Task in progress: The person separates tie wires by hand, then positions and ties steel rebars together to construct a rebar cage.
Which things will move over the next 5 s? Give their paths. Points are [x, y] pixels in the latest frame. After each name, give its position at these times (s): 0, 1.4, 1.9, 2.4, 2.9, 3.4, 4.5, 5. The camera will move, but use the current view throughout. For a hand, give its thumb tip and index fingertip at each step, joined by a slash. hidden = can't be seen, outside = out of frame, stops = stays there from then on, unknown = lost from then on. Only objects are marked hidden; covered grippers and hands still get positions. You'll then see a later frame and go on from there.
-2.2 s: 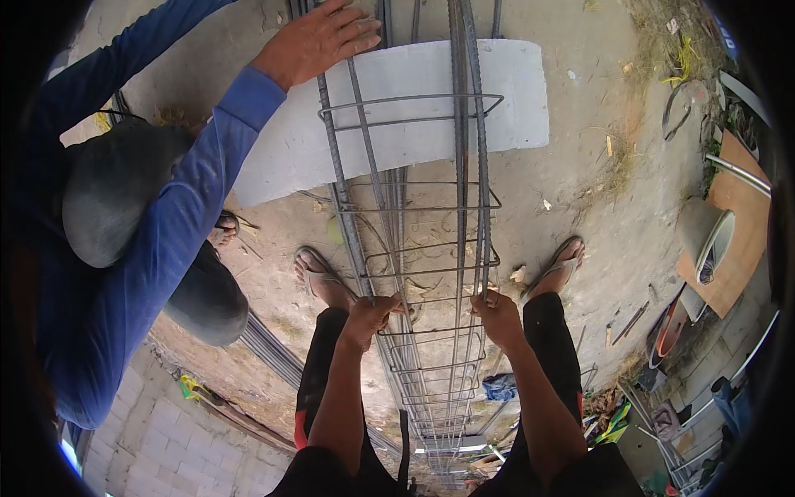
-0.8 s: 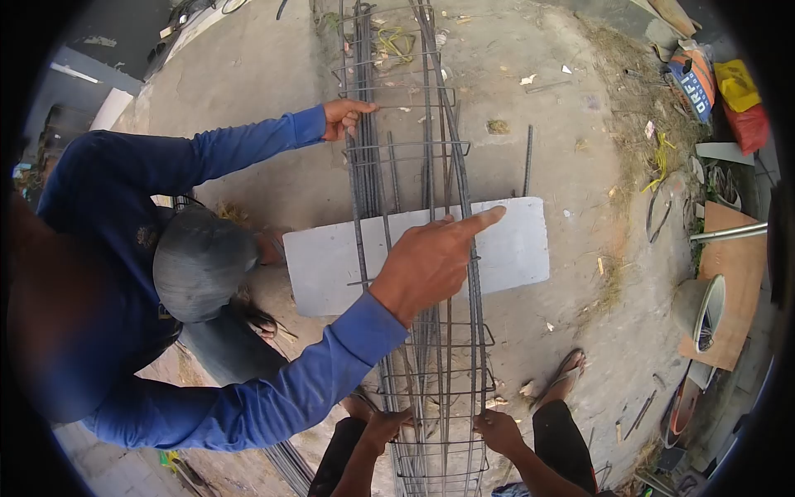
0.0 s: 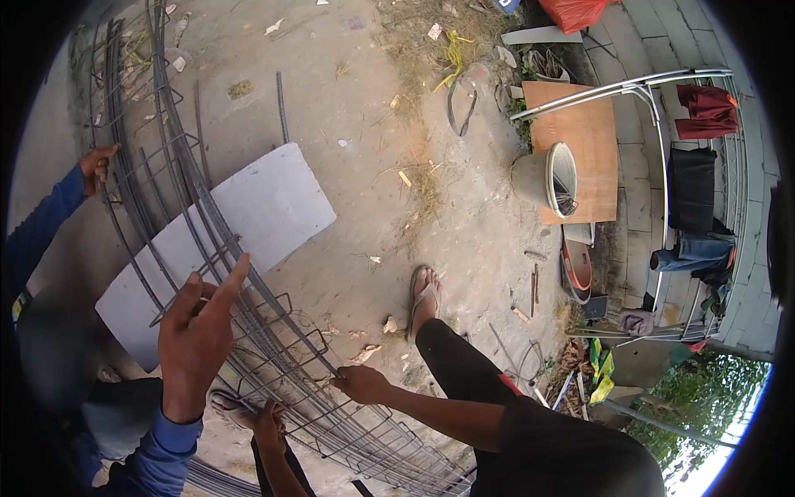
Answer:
long steel rebar cage: [261, 342] [295, 333] stops
flat grey-brown brick piece: [515, 92] [515, 92] [515, 92] [515, 92] [514, 88] [473, 59] [141, 374] [141, 374]
thin tie wire: hidden hidden hidden hidden [539, 57] [554, 94] hidden hidden
left hand: [245, 395]/[254, 393] [657, 265]/[648, 303] [620, 98]/[630, 138] [541, 54]/[564, 76] [543, 55]/[569, 66] [572, 94]/[595, 114] [296, 482]/[349, 457] [257, 478]/[295, 466]
right hand: [330, 381]/[343, 382] [630, 367]/[621, 345] [627, 224]/[617, 228] [537, 73]/[531, 86] [510, 84]/[507, 95] [515, 46]/[511, 63] [347, 279]/[351, 301] [362, 339]/[367, 344]

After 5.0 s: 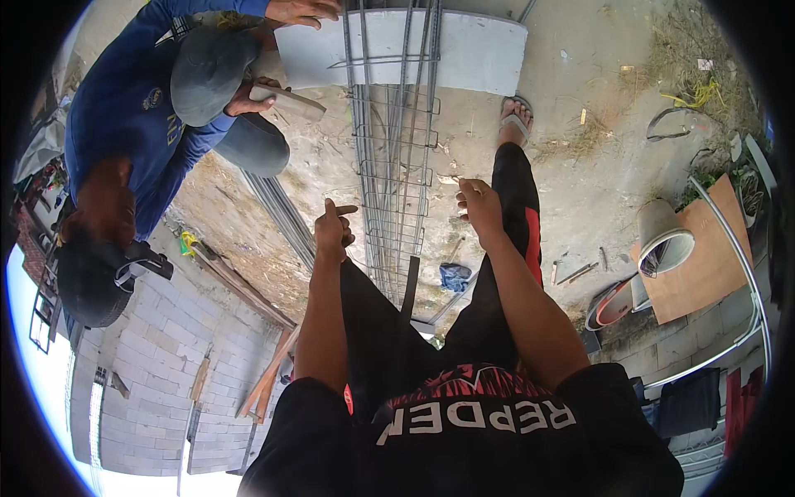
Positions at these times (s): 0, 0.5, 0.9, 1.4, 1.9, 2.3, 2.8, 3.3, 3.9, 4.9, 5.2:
long steel rebar cage: [393, 155] [393, 155] [393, 155] [396, 181] [391, 176] [389, 170] [391, 172] [386, 201] [389, 184] [393, 151] [391, 153]
left hand: [326, 200]/[353, 208] [316, 172]/[334, 185] [346, 170]/[363, 173] [362, 163]/[375, 162] [364, 171]/[371, 176] [356, 170]/[361, 168] [353, 167]/[364, 174] [355, 173]/[363, 173] [360, 174]/[365, 173] [361, 181]/[370, 179] [361, 182]/[369, 181]
right hand: [459, 181]/[459, 184] [411, 194]/[421, 194] [415, 174]/[432, 169] [415, 178]/[426, 172] [407, 175]/[413, 180] [412, 176]/[415, 180] [413, 178]/[417, 187] stops

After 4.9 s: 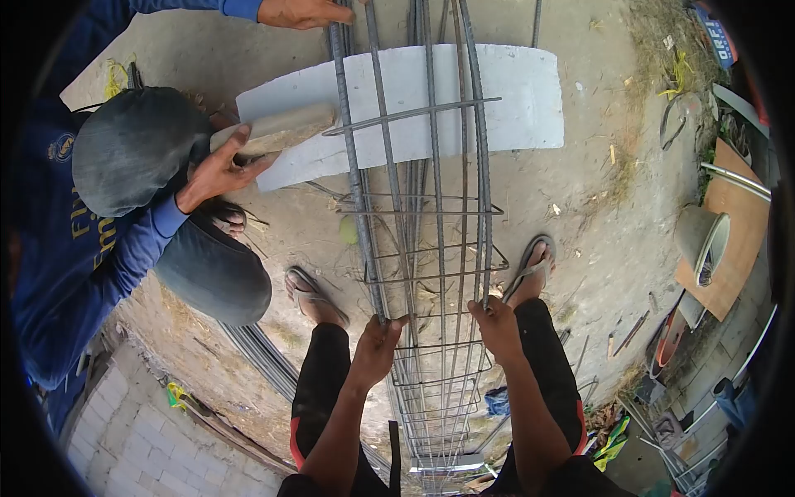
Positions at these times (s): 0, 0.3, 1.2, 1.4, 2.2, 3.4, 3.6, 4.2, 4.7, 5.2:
long steel rebar cage: [429, 267] [428, 272] [426, 264] [426, 266] [416, 264] [414, 242] [414, 239] [412, 232] [414, 260] [412, 261]
left hand: [398, 323]/[406, 318] [397, 325]/[406, 320] [395, 325]/[403, 322] [395, 325]/[402, 322] [387, 324]/[392, 322] [385, 322]/[388, 327] [390, 327]/[388, 329] [390, 327]/[391, 316] [384, 324]/[390, 326] [384, 323]/[389, 324]
right hand: [471, 304]/[478, 312] [471, 306]/[478, 312] [471, 308]/[479, 317] [470, 309]/[478, 318] [463, 311]/[471, 319] [459, 312]/[468, 320] [457, 311]/[466, 319] stops

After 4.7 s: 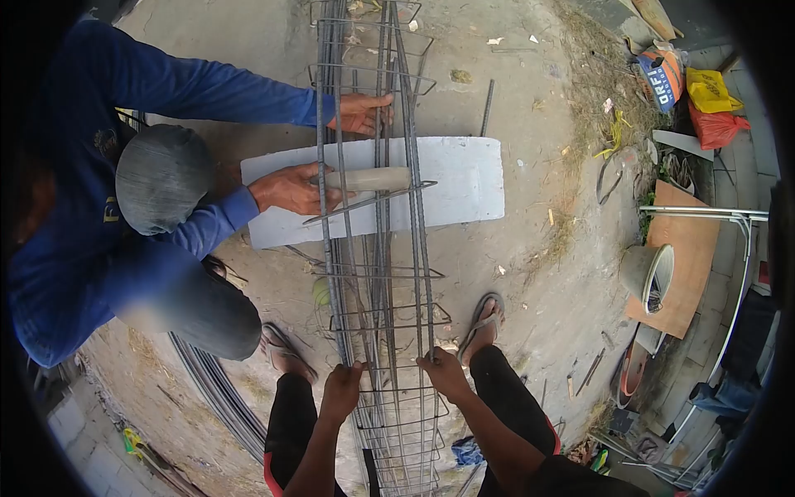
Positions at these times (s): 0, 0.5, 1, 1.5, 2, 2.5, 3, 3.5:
long steel rebar cage: [383, 311] [381, 311] [380, 309] [376, 310] [404, 330] stops
left hand: [359, 364]/[362, 368] [359, 362]/[361, 366] [353, 359]/[358, 363] [341, 348]/[351, 349] [321, 416]/[332, 406] unknown
right hand: [418, 359]/[427, 364] [417, 359]/[426, 363] [414, 358]/[423, 362] [404, 350]/[421, 340] [499, 472]/[515, 447] [605, 429]/[604, 410] outside unknown

